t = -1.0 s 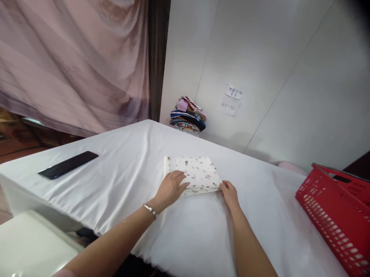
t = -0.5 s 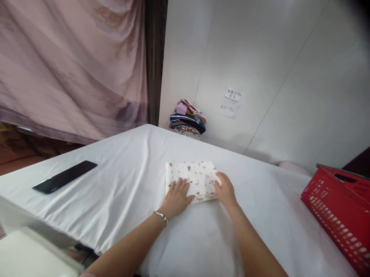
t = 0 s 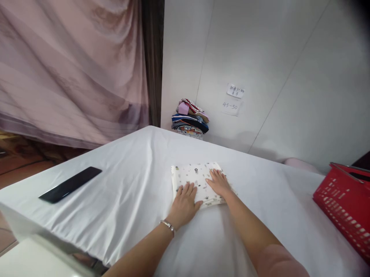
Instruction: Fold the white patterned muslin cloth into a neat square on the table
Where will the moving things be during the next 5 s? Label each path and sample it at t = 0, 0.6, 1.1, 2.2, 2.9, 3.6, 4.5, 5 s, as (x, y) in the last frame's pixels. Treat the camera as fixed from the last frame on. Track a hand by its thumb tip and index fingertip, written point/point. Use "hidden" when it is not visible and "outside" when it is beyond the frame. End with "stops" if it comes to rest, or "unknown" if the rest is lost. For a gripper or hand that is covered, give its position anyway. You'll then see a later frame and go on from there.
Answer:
left hand: (201, 202)/(198, 188) (200, 201)/(198, 195) (165, 175)/(168, 169) (170, 167)/(174, 165) (193, 178)/(191, 170) stops
right hand: (207, 179)/(211, 171) (207, 180)/(210, 171) (208, 179)/(211, 173) (208, 179)/(209, 173) (208, 179)/(209, 173) (219, 171)/(220, 173) stops

